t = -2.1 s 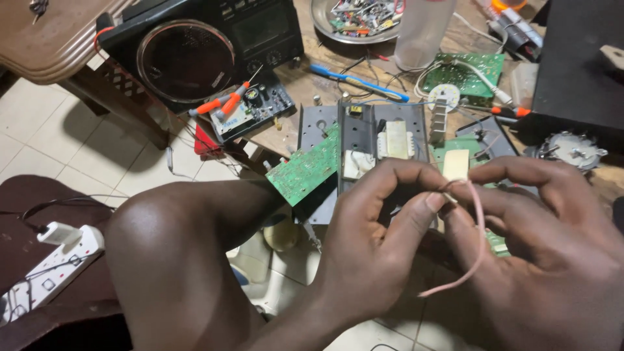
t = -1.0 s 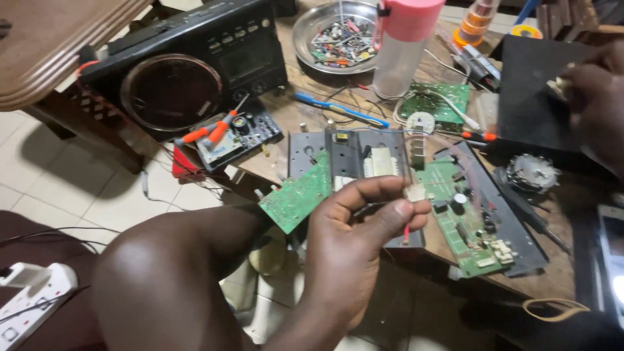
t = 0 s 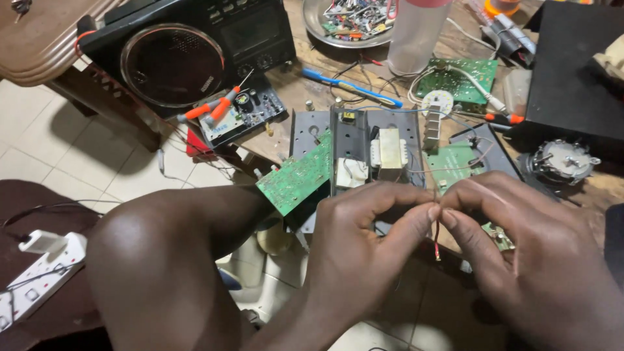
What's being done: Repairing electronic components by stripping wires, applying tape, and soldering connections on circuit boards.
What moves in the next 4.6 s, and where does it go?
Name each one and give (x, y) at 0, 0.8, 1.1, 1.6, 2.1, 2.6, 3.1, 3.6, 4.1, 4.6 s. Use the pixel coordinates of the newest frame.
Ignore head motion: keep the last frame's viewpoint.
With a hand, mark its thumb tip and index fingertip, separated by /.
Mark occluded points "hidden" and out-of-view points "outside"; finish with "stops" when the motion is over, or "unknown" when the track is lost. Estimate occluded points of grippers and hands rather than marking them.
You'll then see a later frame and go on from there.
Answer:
pink wire: (412, 161) (380, 141) (397, 145) (405, 185) (397, 183) (389, 177) (371, 166) (378, 167) (355, 158) (358, 159)
short red wire: (437, 237) hidden hidden hidden hidden hidden hidden hidden (422, 200) (442, 213)
small piece of masking tape: hidden (415, 212) (438, 217) (455, 215) (455, 215) hidden hidden hidden (399, 193) (415, 196)
left hand: (428, 216)/(426, 202) (402, 198)/(404, 198) (416, 208)/(414, 209) (430, 220)/(439, 209) (435, 219)/(447, 218) (428, 217)/(430, 218) (424, 207)/(425, 221) (431, 216)/(428, 223) (388, 178)/(397, 187) (377, 170)/(381, 167)
right hand: (450, 226)/(449, 210) (434, 245)/(424, 214) (451, 236)/(439, 224) (471, 224)/(451, 227) (460, 234)/(460, 226) (449, 236)/(452, 220) (438, 239)/(440, 221) (450, 239)/(451, 238) (455, 227)/(457, 196) (466, 234)/(465, 225)

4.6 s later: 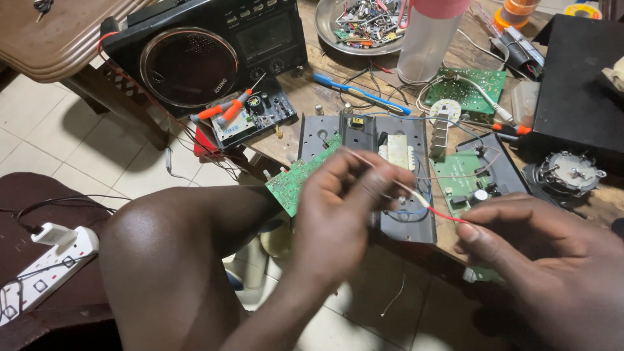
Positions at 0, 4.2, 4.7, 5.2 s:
left hand: (384, 172)/(388, 170) (421, 220)/(431, 223) (427, 218)/(437, 222) (442, 234)/(467, 225)
right hand: (470, 239)/(469, 229) (593, 241)/(576, 252) unknown

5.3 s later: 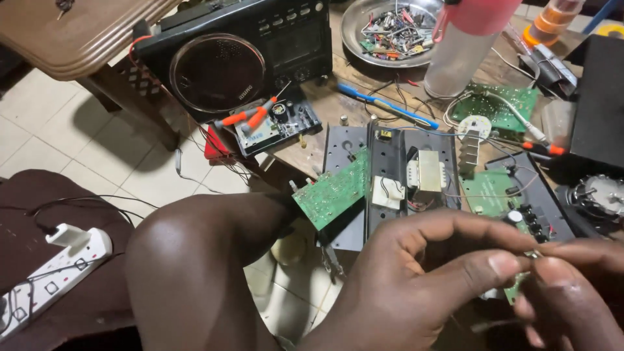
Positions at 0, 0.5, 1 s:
left hand: (503, 272)/(523, 252) (503, 264)/(510, 260) (496, 291)/(496, 282)
right hand: (555, 269)/(546, 251) (522, 272)/(508, 255) (513, 302)/(504, 279)

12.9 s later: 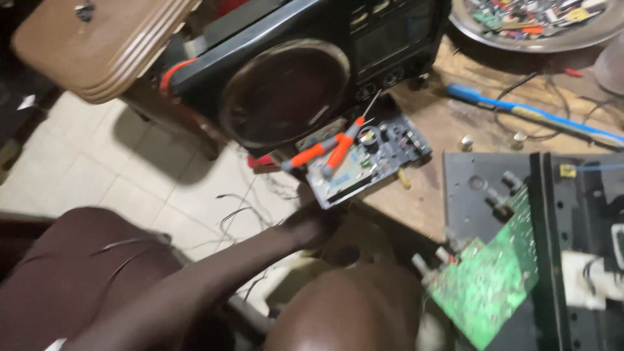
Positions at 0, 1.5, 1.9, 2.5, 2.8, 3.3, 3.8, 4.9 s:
pink wire: hidden hidden hidden hidden outside (104, 302) (158, 343) outside
white power strip with grey plug: hidden hidden (280, 267) (126, 347) outside outside (108, 311) (52, 335)
left hand: (336, 215)/(338, 209) (327, 225)/(332, 229) (209, 266)/(234, 247) outside outside/(56, 341) outside/(109, 309) outside/(103, 304) (69, 328)/(84, 289)

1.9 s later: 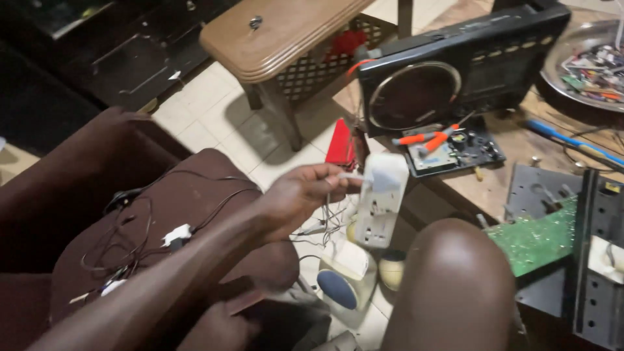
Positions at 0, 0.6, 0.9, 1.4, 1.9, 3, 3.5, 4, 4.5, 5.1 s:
pink wire: hidden hidden (358, 194) (311, 162) (310, 208) (241, 200) (280, 196) (322, 191) (321, 193) (318, 195)
white power strip with grey plug: (380, 200) (309, 192) (312, 194) (293, 211) (233, 214) (232, 198) (272, 229) (248, 210) (250, 211) (259, 214)
left hand: (336, 184)/(351, 180) (249, 192)/(261, 181) (249, 196)/(268, 182) (271, 244)/(294, 177) (225, 251)/(228, 211) (238, 200)/(236, 188) (236, 230)/(267, 200) (238, 242)/(236, 205) (242, 239)/(241, 203) (248, 239)/(248, 201)

